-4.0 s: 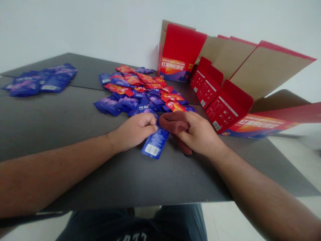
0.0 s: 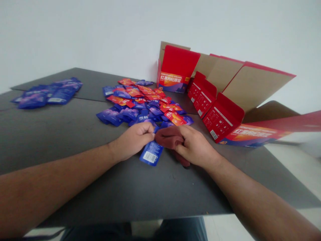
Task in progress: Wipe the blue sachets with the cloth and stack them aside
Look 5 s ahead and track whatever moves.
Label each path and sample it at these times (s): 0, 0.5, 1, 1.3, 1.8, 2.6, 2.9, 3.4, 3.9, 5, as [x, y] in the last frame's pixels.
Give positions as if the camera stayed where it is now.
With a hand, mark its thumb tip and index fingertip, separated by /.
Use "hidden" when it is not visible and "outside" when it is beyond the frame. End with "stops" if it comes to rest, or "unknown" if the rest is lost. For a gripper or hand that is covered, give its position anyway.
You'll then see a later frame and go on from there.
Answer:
reddish-brown cloth: [170, 139] [163, 150] [166, 145] [167, 143] [165, 146] [171, 138] [163, 150] [163, 149] [161, 152] [164, 146]
blue sachet: [153, 150] [150, 152] [152, 151] [151, 151] [150, 152] [154, 148] [156, 136] [156, 135] [156, 135] [151, 149]
right hand: [175, 145]/[171, 139] [174, 151]/[171, 147] unknown

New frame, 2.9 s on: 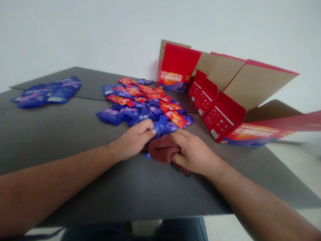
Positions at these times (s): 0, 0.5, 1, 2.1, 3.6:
reddish-brown cloth: [164, 149] [163, 149] [161, 151] [164, 146] [168, 139]
blue sachet: [156, 135] [156, 135] [156, 134] [151, 148] [154, 147]
right hand: [174, 152]/[171, 148] [173, 151]/[171, 148] [171, 155]/[168, 150] [172, 152]/[170, 147] [175, 143]/[173, 139]

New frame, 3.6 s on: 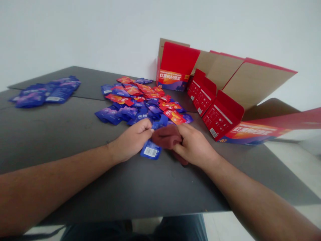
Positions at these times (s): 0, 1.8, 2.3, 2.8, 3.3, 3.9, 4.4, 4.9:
reddish-brown cloth: [167, 138] [168, 140] [175, 131] [169, 137] [167, 141] [165, 143] [161, 152] [161, 150]
blue sachet: [152, 146] [153, 150] [155, 145] [153, 148] [151, 149] [150, 147] [158, 134] [160, 131]
right hand: [173, 142]/[172, 138] [175, 140]/[168, 132] [175, 137]/[166, 126] [174, 141]/[166, 132] [174, 147]/[169, 141] [174, 147]/[172, 143] [172, 152]/[169, 148] [170, 152]/[166, 146]

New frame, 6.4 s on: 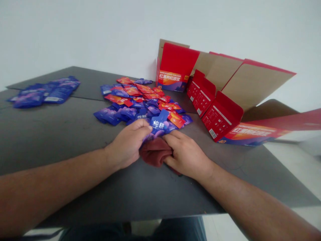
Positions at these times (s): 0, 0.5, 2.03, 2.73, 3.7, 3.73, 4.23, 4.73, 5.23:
reddish-brown cloth: [156, 152] [163, 142] [169, 135] [161, 147] [160, 148] [163, 144] [165, 143] [171, 133] [153, 157]
blue sachet: [155, 131] [157, 128] [151, 148] [158, 129] [158, 129] [157, 129] [149, 150] [152, 142] [158, 133]
left hand: [155, 129]/[149, 132] [157, 131]/[150, 134] [158, 136]/[152, 138] [156, 132]/[150, 135] [156, 131]/[150, 133] [156, 131]/[150, 133] [161, 135]/[153, 136] [157, 134]/[151, 134] [156, 132]/[151, 134]
right hand: [164, 154]/[162, 149] [171, 147]/[169, 142] [173, 140]/[164, 131] [168, 151]/[165, 145] [167, 151]/[165, 146] [169, 149]/[167, 144] [172, 143]/[169, 136] [173, 140]/[169, 133] [166, 153]/[163, 149]

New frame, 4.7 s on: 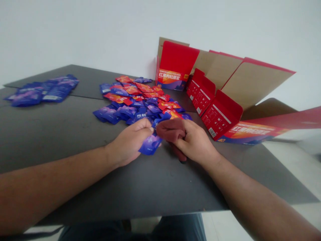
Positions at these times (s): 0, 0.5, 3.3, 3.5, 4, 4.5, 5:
reddish-brown cloth: [171, 132] [152, 155] hidden [175, 129] [174, 129] [173, 131] [174, 129]
blue sachet: [152, 140] [158, 131] [12, 102] stops
blue sachet: hidden hidden [145, 125] [145, 125] [148, 125] [141, 127] [160, 143]
left hand: [156, 133]/[150, 133] [156, 130]/[151, 132] [122, 108]/[122, 105] [146, 133]/[146, 122] [151, 124]/[142, 113] [141, 122]/[134, 124] [161, 132]/[156, 135]
right hand: [173, 139]/[169, 131] [166, 152]/[163, 147] unknown

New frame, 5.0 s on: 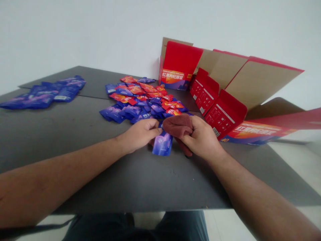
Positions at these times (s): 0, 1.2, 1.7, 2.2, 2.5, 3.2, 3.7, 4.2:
reddish-brown cloth: [178, 128] [171, 134] [178, 128] [168, 141] [165, 146] [170, 138] [165, 145] [164, 149]
blue sachet: [164, 141] [158, 146] [159, 149] [155, 149] [164, 130] [157, 147] [163, 128] [162, 131]
left hand: [164, 131]/[159, 133] [163, 133]/[158, 135] [163, 138]/[159, 141] [163, 134]/[160, 137] [163, 130]/[157, 134] [162, 129]/[154, 134] stops
right hand: [180, 133]/[179, 126] [177, 139]/[175, 134] [180, 135]/[176, 129] [177, 142]/[175, 138] [175, 145]/[173, 140] [178, 142]/[177, 139] [174, 147]/[173, 144] [173, 149]/[172, 146]

